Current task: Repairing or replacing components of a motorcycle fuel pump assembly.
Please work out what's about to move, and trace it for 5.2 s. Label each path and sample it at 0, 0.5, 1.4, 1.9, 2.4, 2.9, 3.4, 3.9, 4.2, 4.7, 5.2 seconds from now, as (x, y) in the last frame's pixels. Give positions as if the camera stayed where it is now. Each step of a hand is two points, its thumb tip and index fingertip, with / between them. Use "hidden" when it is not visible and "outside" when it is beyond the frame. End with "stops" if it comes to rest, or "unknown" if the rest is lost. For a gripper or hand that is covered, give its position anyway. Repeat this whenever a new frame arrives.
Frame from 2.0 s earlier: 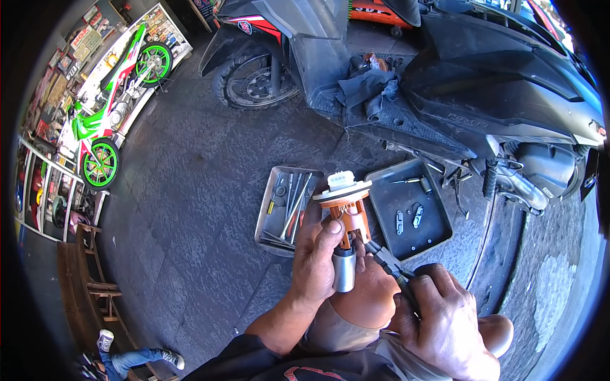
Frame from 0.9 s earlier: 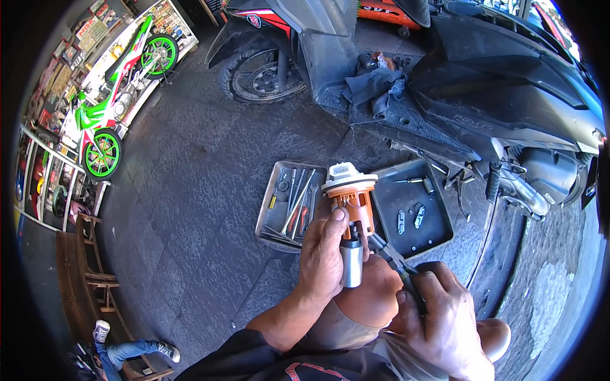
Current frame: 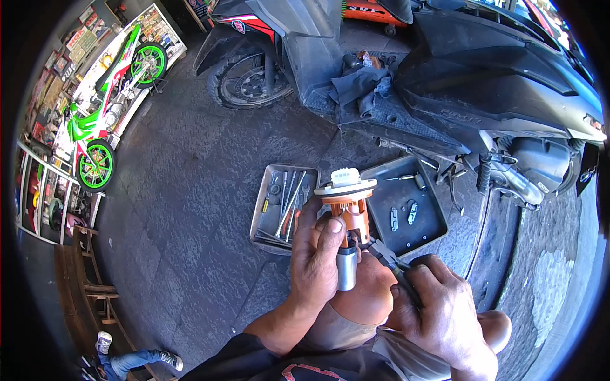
orange fuel pump assembly with white cap and silver motor: (348, 219) (338, 230) (340, 228) (345, 233) (350, 235) (351, 232) (352, 232) (353, 232) (355, 231) stops
metal pliers with dark handles: (387, 257) (379, 272) (381, 274) (386, 273) (387, 270) (390, 270) (390, 270) (394, 268) (395, 267) (395, 267) (401, 267)
left hand: (331, 217)/(334, 190) (324, 234)/(316, 193) (322, 236)/(329, 194) (327, 245)/(326, 199) (331, 243)/(331, 203) (332, 244)/(334, 203) (333, 244)/(334, 204) (332, 237)/(338, 221) (333, 237)/(338, 222) (333, 237)/(339, 224) (334, 232)/(343, 223)
right hand: (398, 292)/(408, 284) (389, 302)/(396, 290) (394, 308)/(401, 292) (394, 304)/(405, 292) (395, 299)/(403, 287) (394, 299)/(403, 281) (391, 297)/(400, 280) (395, 295)/(404, 278) (396, 293)/(405, 278) (398, 295)/(407, 279) (407, 298)/(417, 279)

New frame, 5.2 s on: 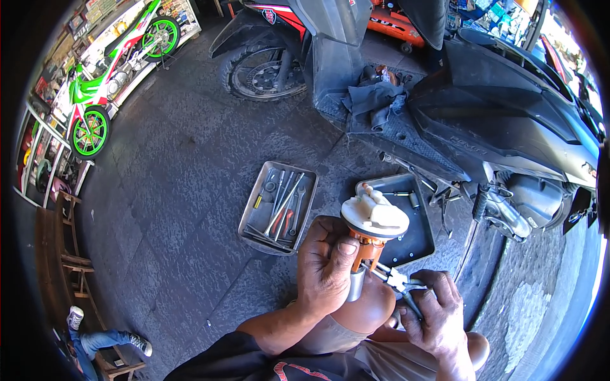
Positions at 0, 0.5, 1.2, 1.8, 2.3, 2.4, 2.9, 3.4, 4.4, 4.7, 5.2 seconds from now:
orange fuel pump assembly with white cap and silver motor: (370, 241) (367, 238) (376, 240) (382, 241) (383, 241) (382, 240) (364, 226) (399, 240) (441, 241) (442, 244) (443, 246)
metal pliers with dark handles: (398, 281) (402, 277) (406, 273) (412, 274) (412, 276) (411, 274) (416, 272) hidden hidden hidden hidden
left hand: (348, 241)/(352, 233) (346, 235)/(354, 229) (358, 234)/(363, 230) (365, 235)/(365, 228) (367, 236)/(365, 229) (364, 236)/(364, 229) (331, 212)/(365, 214) (372, 233)/(408, 236) (435, 254)/(435, 192) (436, 239)/(429, 190) (429, 231)/(428, 204)
right hand: (401, 310)/(413, 294) (407, 304)/(418, 289) (412, 296)/(423, 283) (421, 296)/(433, 286) (420, 299)/(433, 290) (420, 299)/(434, 288) (414, 293)/(416, 294) (399, 281)/(400, 276) (442, 302)/(463, 278) (453, 299)/(459, 277) (470, 302)/(471, 277)

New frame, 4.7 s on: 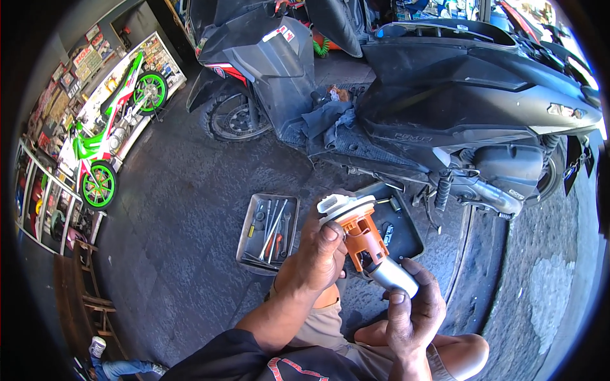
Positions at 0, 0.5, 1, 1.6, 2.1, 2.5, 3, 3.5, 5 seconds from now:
orange fuel pump assembly with white cap and silver motor: (360, 236) (361, 238) (365, 250) (365, 258) (363, 242) (381, 256) (372, 263) (367, 266) (361, 287)
left hand: (325, 229)/(342, 189) (325, 224)/(351, 203) (352, 264)/(337, 201) (366, 301)/(335, 209) (315, 220)/(344, 208) (348, 230)/(362, 232) (353, 242)/(357, 232) (346, 244)/(352, 230) (334, 290)/(352, 240)
right hand: (392, 290)/(405, 268) (406, 292)/(415, 266) (405, 287)/(404, 260) (393, 283)/(386, 258) (399, 290)/(412, 264) (423, 284)/(434, 265) (427, 273)/(413, 268) (423, 281)/(407, 271) (374, 323)/(396, 294)

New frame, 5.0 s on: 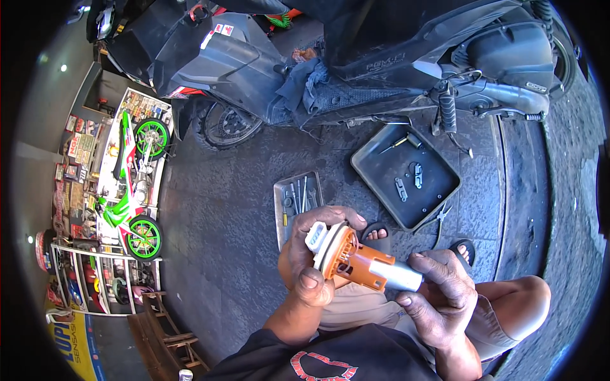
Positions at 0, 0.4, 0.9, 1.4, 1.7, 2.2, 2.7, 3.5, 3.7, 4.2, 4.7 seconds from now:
orange fuel pump assembly with white cap and silver motor: (358, 263) (362, 259) (365, 259) (354, 263) (345, 267) (345, 260) (370, 250) (350, 258) (337, 264) (346, 262) (348, 252)
left hand: (308, 280)/(333, 210) (308, 288)/(339, 212) (314, 277)/(344, 211) (292, 272)/(340, 215) (270, 280)/(329, 213) (287, 256)/(337, 208) (343, 261)/(359, 195) (329, 265)/(349, 208) (274, 285)/(336, 219) (292, 276)/(345, 216) (275, 246)/(338, 219)
right hand: (393, 299)/(412, 260) (387, 296)/(408, 256) (385, 295)/(406, 257) (374, 312)/(399, 270) (364, 323)/(384, 298) (350, 314)/(377, 294) (384, 300)/(414, 262) (362, 312)/(386, 285) (350, 318)/(370, 297) (353, 312)/(378, 292) (358, 302)/(382, 285)

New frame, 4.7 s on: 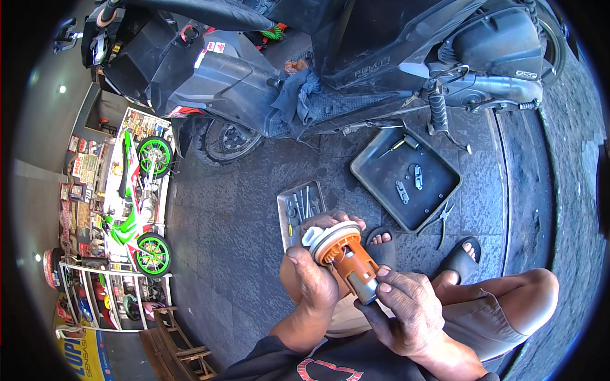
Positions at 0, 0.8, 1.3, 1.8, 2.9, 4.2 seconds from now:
orange fuel pump assembly with white cap and silver motor: (345, 258) (345, 256) (347, 251) (376, 256) (396, 267) (394, 262)
left hand: (274, 255)/(334, 226) (287, 259)/(330, 224) (287, 247)/(326, 221) (380, 272)/(364, 217) (408, 312)/(378, 228) (410, 304)/(361, 219)
right hand: (359, 306)/(378, 288) (367, 299)/(386, 268) (378, 288)/(389, 261) (394, 292)/(412, 259) (438, 253)/(397, 232) (427, 273)/(423, 251)

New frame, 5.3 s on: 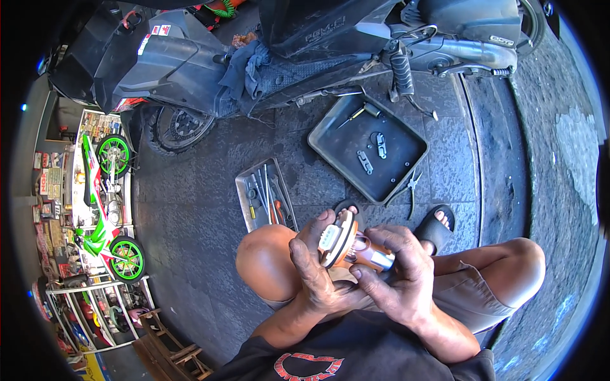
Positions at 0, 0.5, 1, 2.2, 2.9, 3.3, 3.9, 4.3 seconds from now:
orange fuel pump assembly with white cap and silver motor: (355, 248) (375, 267) (329, 260) hidden (284, 228) (284, 209) (286, 202) (281, 211)
orange plastic pump holder with float arm: (244, 40) (244, 40) (244, 40) (213, 23) (296, 93) (376, 144) (385, 162) (367, 328)
left hand: (390, 278)/(288, 244) (371, 304)/(341, 231) (331, 246)/(308, 238) (242, 201)/(268, 172) (255, 227)/(271, 209) (237, 222)/(265, 191) (242, 211)/(270, 185) (237, 218)/(267, 185)
right hand: (354, 273)/(371, 234) (381, 287)/(391, 257) (412, 198)/(411, 188) (230, 29)/(236, 16) (343, 124)/(316, 85) (439, 170)/(383, 126) (416, 180)/(386, 149) outside/(345, 286)

